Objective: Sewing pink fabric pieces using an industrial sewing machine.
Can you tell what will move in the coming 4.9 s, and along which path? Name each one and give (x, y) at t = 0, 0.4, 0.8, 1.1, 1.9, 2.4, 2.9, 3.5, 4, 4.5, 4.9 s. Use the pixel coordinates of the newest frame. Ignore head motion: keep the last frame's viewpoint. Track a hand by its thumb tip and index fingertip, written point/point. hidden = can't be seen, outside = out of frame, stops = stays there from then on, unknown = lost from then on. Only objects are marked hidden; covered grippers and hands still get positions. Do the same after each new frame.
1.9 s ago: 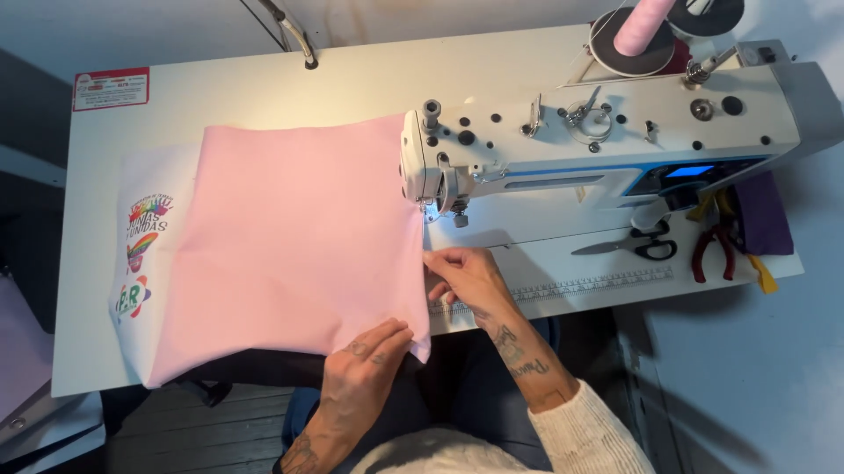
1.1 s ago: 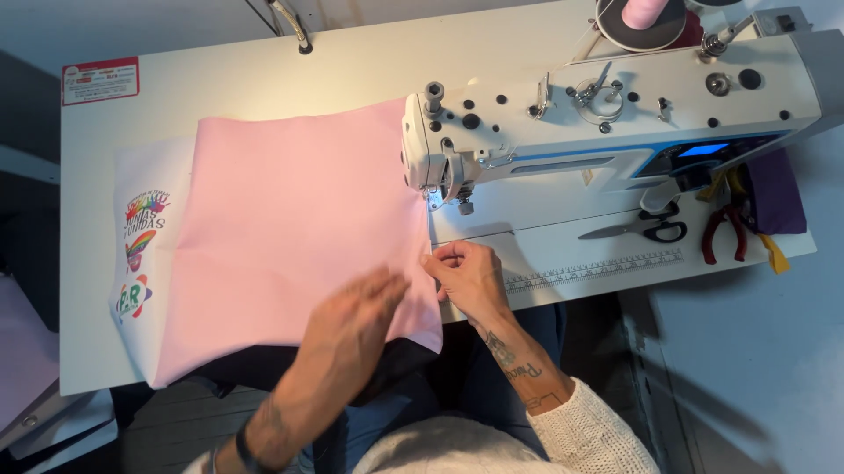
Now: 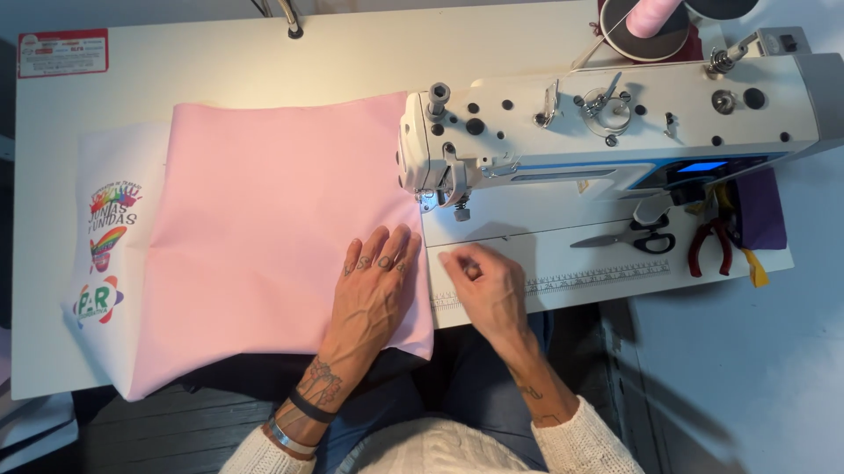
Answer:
pink fabric bag with printed white and black panels: (264, 240) (261, 235) (261, 239) (263, 233) (261, 246) (261, 250) (254, 260) (254, 240) (275, 247) (284, 231) (284, 217)
left hand: (406, 277)/(420, 234) (405, 278)/(416, 231) (391, 234)/(417, 216) (408, 245)/(415, 210) (394, 240)/(415, 210) (389, 247)/(416, 222) (382, 248)/(417, 224) (373, 219)/(412, 200) (441, 338)/(450, 287) (416, 320)/(414, 318) (403, 320)/(400, 313)
right hand: (447, 256)/(450, 265) (441, 237)/(413, 212) (429, 236)/(412, 226) (433, 247)/(414, 237) (444, 272)/(411, 264) (442, 275)/(414, 264) (446, 280)/(413, 271) (443, 278)/(413, 267) (482, 253)/(474, 235) (458, 249)/(450, 246) (433, 219)/(426, 224)

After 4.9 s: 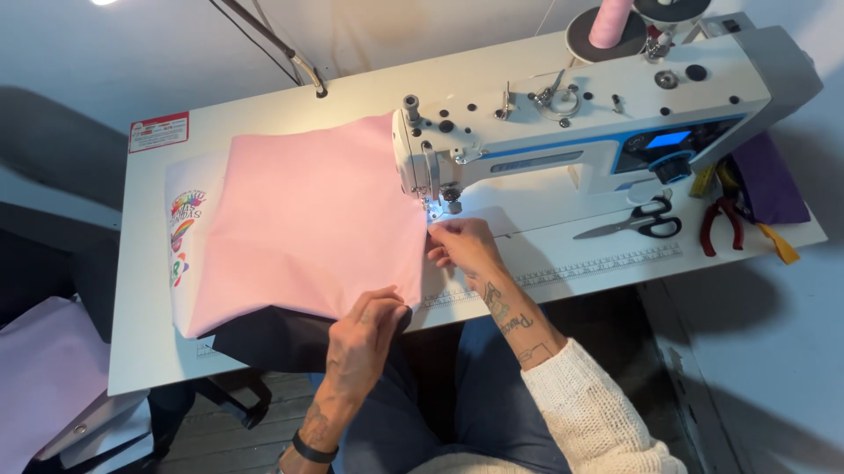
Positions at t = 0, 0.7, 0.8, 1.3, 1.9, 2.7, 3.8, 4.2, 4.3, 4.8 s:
pink fabric bag with printed white and black panels: (303, 232) (296, 230) (298, 229) (297, 226) (294, 224) (288, 242) (287, 241) (287, 236) (288, 233) (292, 224)
left hand: (401, 311)/(398, 304) (423, 329)/(422, 318) (425, 329)/(424, 319) (417, 260)/(430, 234) (419, 258)/(427, 231) (416, 254)/(425, 242) (410, 259)/(417, 240) (410, 258)/(419, 237) (409, 256)/(419, 235) (409, 249)/(418, 229)
right hand: (429, 232)/(425, 238) (422, 249)/(425, 253) (422, 250)/(425, 254) (426, 250)/(432, 252) (428, 262)/(425, 251) (426, 268)/(427, 260) (424, 267)/(424, 261) (426, 260)/(422, 254) (428, 256)/(423, 251) (422, 256)/(424, 247)

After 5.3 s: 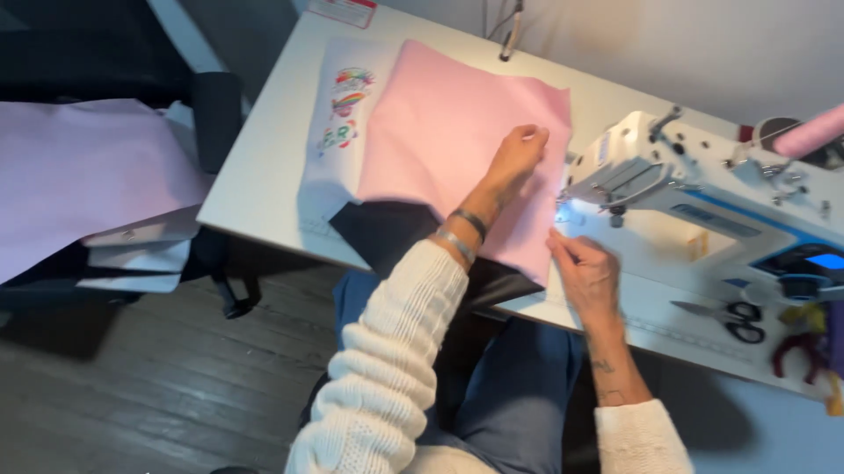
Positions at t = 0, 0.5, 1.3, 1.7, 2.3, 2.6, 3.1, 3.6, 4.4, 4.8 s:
pink fabric bag with printed white and black panels: (438, 161) (449, 160) (474, 134) (486, 135) (472, 139) (477, 135) (493, 130) (476, 135) (480, 136) (484, 132)
left hand: (545, 129)/(534, 129) (541, 83)/(527, 121) (536, 284)/(555, 252) (541, 251)/(541, 246) (553, 277)/(552, 261) (554, 280)/(552, 258) (551, 261)/(548, 256) (551, 268)/(550, 264) (530, 245)/(572, 243) (533, 243)/(561, 243)
right hand: (549, 240)/(549, 231) (556, 244)/(557, 232) (591, 241)/(592, 235) (570, 252)/(569, 247) (544, 265)/(537, 272) (542, 260)/(538, 271) (555, 262)/(544, 274) (542, 269)/(534, 272) (555, 270)/(549, 280) (552, 266)/(548, 281)

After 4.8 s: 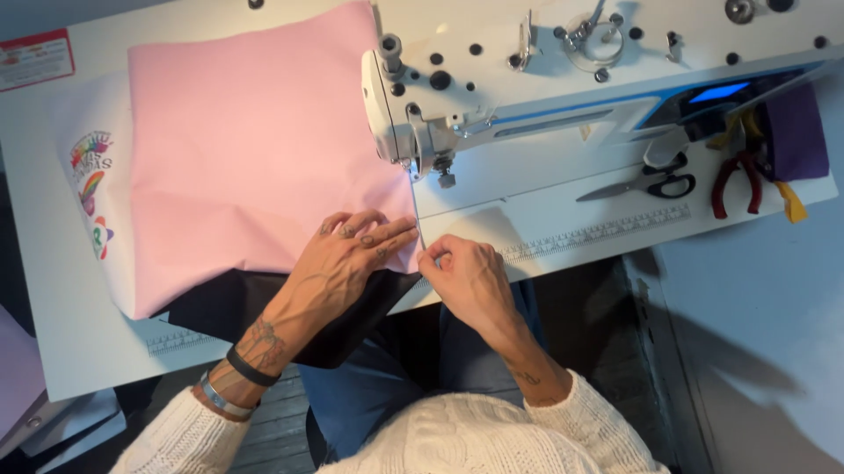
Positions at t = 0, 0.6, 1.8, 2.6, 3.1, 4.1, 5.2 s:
pink fabric bag with printed white and black panels: (251, 169) (239, 177) (233, 205) (224, 218) (227, 209) (226, 187) (226, 180)
left hand: (386, 253)/(418, 230) (387, 229)/(414, 198) (383, 217)/(404, 201) (380, 221)/(401, 209) (382, 213)/(399, 202) (378, 190)/(393, 182) (372, 172)/(388, 162)
right hand: (424, 257)/(433, 267) (423, 261)/(420, 245) (429, 273)/(415, 253) (429, 277)/(413, 257) (431, 274)/(415, 252) (423, 261)/(405, 231) (425, 251)/(405, 211)

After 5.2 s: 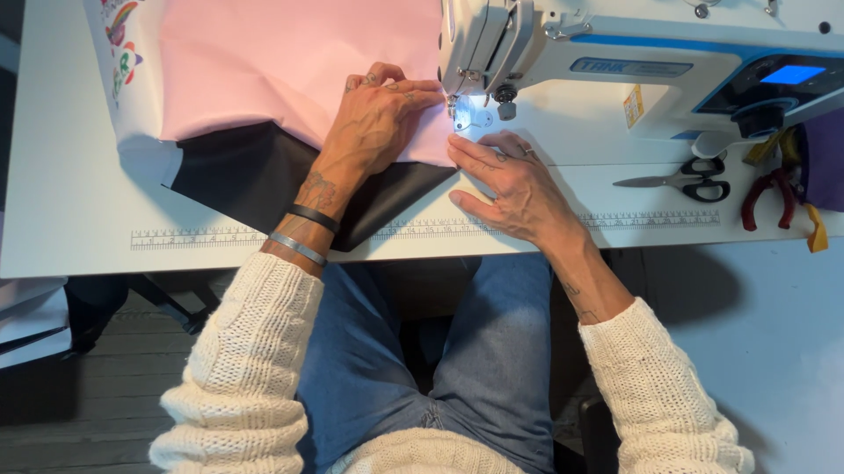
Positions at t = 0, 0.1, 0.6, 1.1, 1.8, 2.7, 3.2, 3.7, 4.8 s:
pink fabric bag with printed white and black panels: (280, 68) (279, 69) (272, 77) (272, 75) (271, 66) (278, 40) (279, 35) stops
left hand: (422, 109)/(440, 104) (424, 106)/(442, 102) (418, 97)/(435, 95) (417, 92)/(435, 89) (414, 85)/(436, 81) (408, 76)/(434, 64) (412, 65)/(430, 58) stops
right hand: (458, 198)/(449, 151) (458, 197)/(449, 151) (454, 196)/(447, 144) (456, 193)/(448, 147) (460, 178)/(450, 146) (492, 166)/(490, 154) (502, 158)/(501, 149) (502, 153)/(502, 146) (506, 146)/(508, 148)

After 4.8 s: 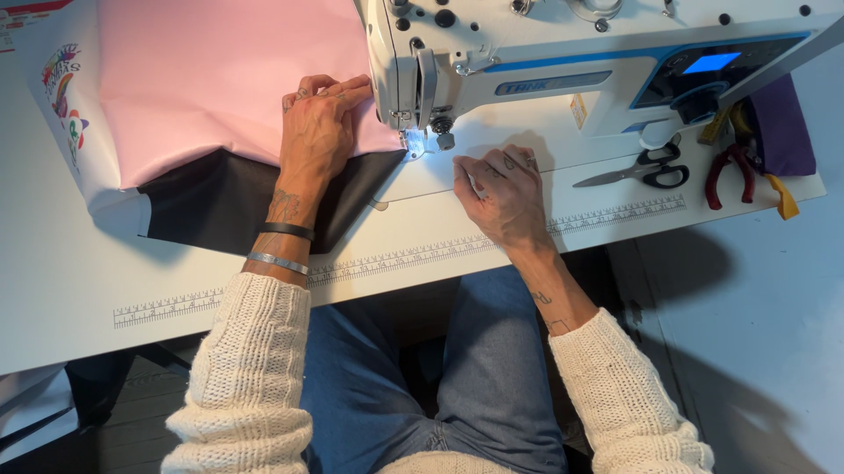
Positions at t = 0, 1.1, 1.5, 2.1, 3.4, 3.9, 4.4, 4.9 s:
white sewing machine reverse lever: (657, 134) (657, 134) (663, 130) (657, 136) (634, 169) stops
right hand: (459, 163)/(460, 166) (525, 164)/(522, 154) (639, 155)/(658, 131) (643, 158)/(652, 136) (634, 156)/(626, 171) stops

